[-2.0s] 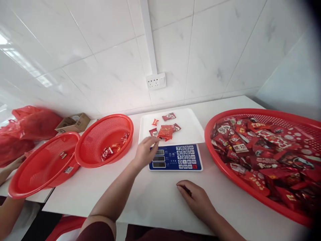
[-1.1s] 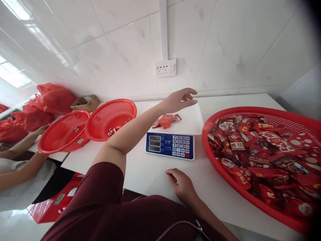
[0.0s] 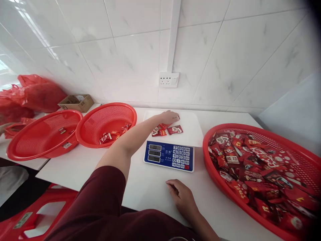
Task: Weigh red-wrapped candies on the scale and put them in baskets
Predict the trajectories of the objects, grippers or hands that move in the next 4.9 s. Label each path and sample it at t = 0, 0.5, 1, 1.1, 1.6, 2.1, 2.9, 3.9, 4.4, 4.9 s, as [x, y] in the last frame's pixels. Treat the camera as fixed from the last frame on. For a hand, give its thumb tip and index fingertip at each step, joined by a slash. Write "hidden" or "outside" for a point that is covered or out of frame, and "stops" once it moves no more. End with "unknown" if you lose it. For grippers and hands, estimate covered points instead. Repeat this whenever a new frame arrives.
left hand: [179, 120]/[180, 120] [169, 126]/[170, 118] [156, 137]/[157, 122] [160, 137]/[161, 122] [149, 134]/[150, 133] [159, 145]/[160, 139] [165, 194]/[164, 192] [165, 183]/[167, 186] stops
right hand: [169, 185]/[165, 185] [169, 185]/[165, 185] [169, 184]/[165, 184] [169, 184]/[166, 183] [169, 183]/[166, 183] [169, 183]/[166, 182] [169, 181]/[166, 180] [174, 180]/[169, 179] [218, 153]/[216, 143] [228, 160]/[224, 160]

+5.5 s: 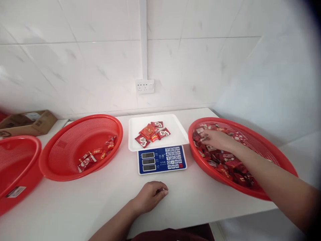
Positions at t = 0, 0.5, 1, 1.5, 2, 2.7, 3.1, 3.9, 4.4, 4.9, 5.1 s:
red plastic basket: [14, 169] [14, 169] [14, 169] [14, 169] [14, 169] [14, 169] [14, 169] [14, 169] outside [70, 151] [89, 143]
dark red square candy packet: [204, 137] [170, 138] [170, 138] [169, 137] [169, 137] [169, 137] [168, 138] [162, 139] stops
small red candy with yellow lettering: [154, 138] [154, 138] [154, 139] [186, 139] [220, 155] hidden hidden hidden hidden hidden hidden
left hand: [166, 191]/[169, 193] [166, 193]/[169, 193] [167, 194]/[169, 193] [167, 197]/[170, 193] [167, 192]/[169, 192] [166, 191]/[169, 192] [147, 152]/[146, 147] [112, 157]/[113, 151] [47, 183]/[26, 180] [101, 154]/[98, 150] [113, 153]/[110, 148]
right hand: [202, 140]/[201, 137] [170, 137]/[169, 132] [155, 142]/[152, 139] [190, 140]/[186, 139] [225, 159]/[222, 154] [219, 155]/[214, 149] [166, 145]/[167, 135] [161, 188]/[155, 189] [158, 191]/[154, 193] [160, 186]/[156, 187] [160, 187]/[155, 187]

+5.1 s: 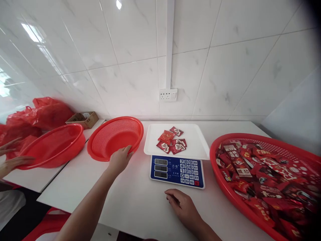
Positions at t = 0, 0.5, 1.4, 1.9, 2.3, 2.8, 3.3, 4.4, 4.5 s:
red plastic basket: [115, 139] [116, 139] [116, 139] [110, 147] [109, 147] [108, 148] [107, 148] [103, 142] [105, 141]
dark red square candy packet: [164, 147] [166, 147] [125, 146] [107, 163] [107, 163] [107, 163] [107, 163] hidden hidden
dark red square candy packet: [182, 143] [182, 143] hidden hidden hidden [173, 141] [144, 135] hidden hidden
dark red square candy packet: [178, 147] [178, 147] [176, 146] [133, 143] hidden hidden hidden hidden hidden
orange-red packet with gold print: [167, 137] [167, 137] [167, 137] [167, 137] [165, 137] [123, 146] stops
left hand: [131, 150]/[130, 146] [162, 149]/[171, 145] [131, 152]/[132, 147] [130, 160]/[132, 155] [131, 159]/[132, 154] [131, 159]/[132, 154] [130, 159]/[131, 154] [129, 150]/[130, 146] [130, 149]/[130, 144]
right hand: [168, 195]/[164, 194] [170, 193]/[165, 192] [178, 149]/[174, 141] [151, 130]/[154, 120] [162, 141]/[163, 138] [164, 144]/[162, 134] [151, 133]/[150, 123] [191, 158]/[189, 143] [215, 165]/[211, 151]

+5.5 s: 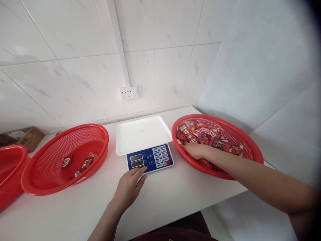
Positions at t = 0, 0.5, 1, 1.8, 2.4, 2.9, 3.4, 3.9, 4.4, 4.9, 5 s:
large red packet with cartoon print: hidden hidden hidden hidden hidden hidden [166, 155] [147, 157] [149, 137] [135, 138] [135, 138]
long red packet with white label: hidden hidden hidden hidden hidden [194, 130] [179, 158] [160, 159] [162, 142] [157, 153] [164, 149]
small red packet with white circle: hidden hidden hidden hidden hidden hidden hidden hidden [124, 145] [117, 154] [122, 153]
small dark red and white candy: hidden hidden hidden hidden hidden [200, 115] [177, 134] [156, 140] [165, 126] [159, 137] [163, 137]
left hand: [144, 176]/[146, 169] [141, 177]/[144, 171] [144, 177]/[147, 171] [143, 178]/[147, 172] [142, 180]/[146, 172] [146, 177]/[150, 171] [158, 167]/[153, 143] [143, 153]/[146, 147] [127, 147]/[129, 144] [118, 154]/[120, 151] [122, 155]/[125, 151]
right hand: [181, 152]/[179, 146] [188, 144]/[181, 142] [198, 136]/[195, 130] [190, 134]/[188, 127] [181, 138]/[181, 137] [193, 118]/[196, 120] [170, 140]/[175, 140] [150, 145]/[152, 145] [159, 130]/[158, 130] [152, 140]/[153, 141] [157, 138]/[161, 142]

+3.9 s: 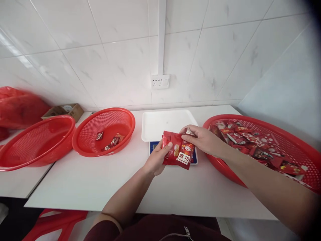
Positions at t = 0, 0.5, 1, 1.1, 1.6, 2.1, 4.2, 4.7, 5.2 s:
large red packet with cartoon print: [172, 147] [176, 128] [161, 126] stops
long red packet with white label: [186, 153] [190, 136] [182, 146] [190, 144] [176, 134] [171, 134] stops
small red packet with white circle: hidden [150, 131] [142, 138] [147, 138] [159, 150] [179, 158] [184, 130] stops
small dark red and white candy: [190, 132] [202, 119] [191, 130] [197, 130] [186, 124] [181, 128] hidden hidden hidden
left hand: [172, 142]/[175, 138] [156, 133]/[156, 131] [146, 138]/[147, 135] [150, 139]/[151, 136] [162, 150]/[161, 147] [179, 161]/[177, 156] [184, 189]/[187, 188] stops
right hand: [181, 136]/[181, 136] [192, 122]/[190, 122] [182, 131]/[182, 133] [187, 131]/[190, 136] [188, 119]/[187, 118] [184, 153]/[179, 151] unknown

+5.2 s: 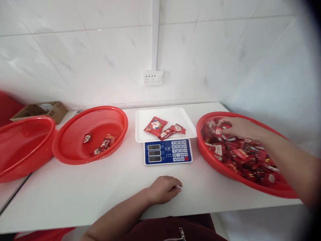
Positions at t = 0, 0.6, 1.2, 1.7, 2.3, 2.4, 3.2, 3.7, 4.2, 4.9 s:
small red candy packet: hidden [227, 122] [174, 126] [170, 124] [170, 124] [170, 124] [170, 124] [209, 128] hidden hidden
left hand: [180, 190]/[184, 187] [179, 189]/[184, 187] [179, 189]/[183, 186] [179, 189]/[183, 186] [180, 189]/[184, 187] [180, 189]/[184, 186] [164, 129]/[164, 127] [214, 127]/[213, 127] [232, 127]/[236, 124] [177, 124]/[176, 122]
right hand: [221, 130]/[219, 128] [227, 124]/[221, 122] [175, 119]/[173, 115] [171, 120]/[169, 109] [207, 162]/[203, 148] [207, 160]/[203, 148] [208, 162]/[202, 149] [212, 161]/[204, 149] [214, 163]/[207, 150] [215, 169]/[206, 156]

